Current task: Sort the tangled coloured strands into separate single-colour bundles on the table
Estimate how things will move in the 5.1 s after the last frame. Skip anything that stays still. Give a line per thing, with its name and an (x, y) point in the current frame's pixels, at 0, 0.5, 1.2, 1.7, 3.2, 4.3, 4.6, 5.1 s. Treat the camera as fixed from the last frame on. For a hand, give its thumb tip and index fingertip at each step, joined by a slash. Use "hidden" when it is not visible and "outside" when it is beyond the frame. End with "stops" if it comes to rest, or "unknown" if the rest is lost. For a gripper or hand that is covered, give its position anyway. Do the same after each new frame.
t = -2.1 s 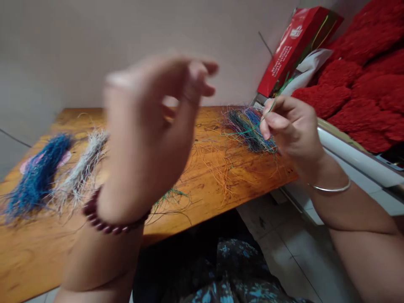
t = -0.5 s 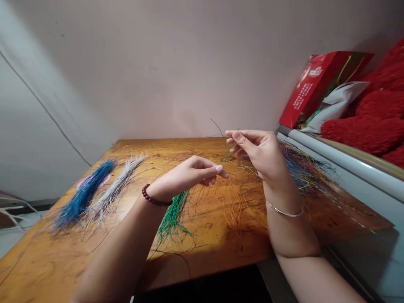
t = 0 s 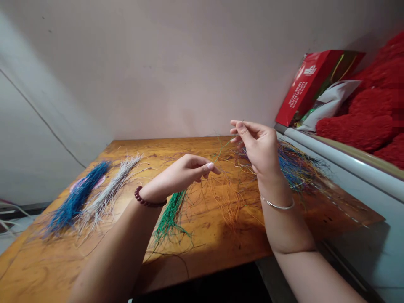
thin green strand: (223, 150) (217, 153) (223, 147) (225, 142) (227, 144) (210, 151) stops
left hand: (218, 167)/(220, 174) (218, 164)/(220, 171) (219, 171)/(220, 179) (216, 162)/(214, 169) (216, 166)/(212, 174) (216, 154)/(216, 158) (216, 153)/(216, 161) (216, 153)/(215, 156)
right hand: (239, 120)/(230, 122) (212, 151)/(207, 151) (229, 125)/(225, 129) (235, 121)/(233, 123) (241, 119)/(246, 116) (207, 142)/(208, 135) (210, 145)/(207, 140) (211, 141)/(216, 124)

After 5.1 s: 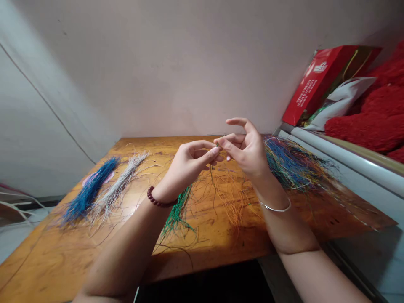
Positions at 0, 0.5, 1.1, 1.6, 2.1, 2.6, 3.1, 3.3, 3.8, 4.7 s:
thin green strand: (218, 147) (216, 146) (216, 146) (216, 146) (218, 147) (220, 144) (224, 141) (226, 142) (217, 146) (178, 191)
left hand: (223, 150)/(221, 153) (222, 147)/(221, 153) (222, 147)/(221, 152) (221, 147)/(220, 152) (222, 148)/(222, 155) (223, 152)/(221, 156) (220, 153)/(221, 154) (220, 154)/(221, 156) (205, 162)/(206, 164) (163, 215)/(166, 219)
right hand: (218, 139)/(223, 122) (215, 140)/(223, 132) (215, 141)/(222, 136) (216, 139)/(218, 134) (215, 141)/(213, 140) (220, 134)/(220, 135) (228, 129)/(227, 129) (230, 127)/(230, 127) (226, 130)/(225, 131) (185, 171)/(183, 170)

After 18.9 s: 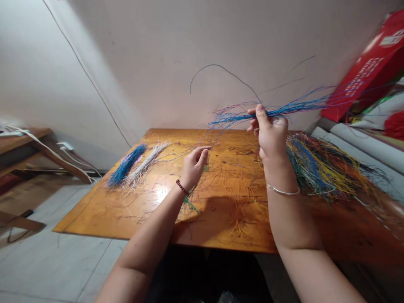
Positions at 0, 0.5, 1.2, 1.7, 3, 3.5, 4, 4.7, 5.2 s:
bunch of mostly blue strands: (273, 113) (267, 114) (288, 109) (313, 108) (298, 105) (302, 106) (299, 103) (321, 102) (322, 102)
single blue strand: (213, 141) (209, 149) (199, 145) (163, 141) (120, 164) hidden hidden hidden hidden
left hand: (208, 150)/(211, 150) (209, 153)/(212, 156) (197, 147)/(198, 153) (160, 137)/(163, 140) (129, 156)/(118, 161) (137, 155)/(131, 161) (216, 161)/(216, 162) (222, 185)/(229, 167) (222, 179)/(228, 162)
right hand: (258, 102)/(249, 113) (253, 104)/(246, 115) (277, 98)/(265, 108) (307, 94)/(290, 102) (307, 94)/(291, 102) (306, 92)/(289, 101) (316, 88)/(294, 99) (323, 89)/(300, 96) (329, 83)/(302, 94)

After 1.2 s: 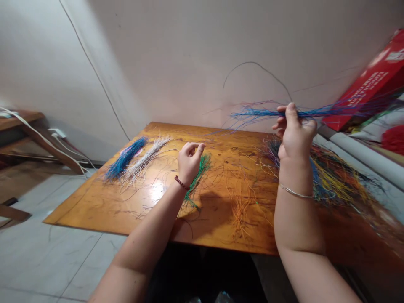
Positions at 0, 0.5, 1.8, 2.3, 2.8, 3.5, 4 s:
bunch of mostly blue strands: (302, 114) (328, 114) (313, 110) (317, 111) (314, 109) (336, 109) (337, 109)
single blue strand: (206, 143) (169, 136) (119, 156) hidden hidden hidden hidden
left hand: (204, 144)/(203, 151) (167, 131)/(169, 134) (129, 148)/(117, 153) (137, 148)/(130, 153) (219, 160)/(219, 161) (227, 185)/(234, 167) (229, 179)/(234, 162)
right hand: (292, 101)/(278, 110) (323, 100)/(305, 106) (323, 100)/(306, 107) (323, 98)/(304, 106) (334, 95)/(310, 104) (340, 96)/(317, 101) (348, 91)/(318, 99)

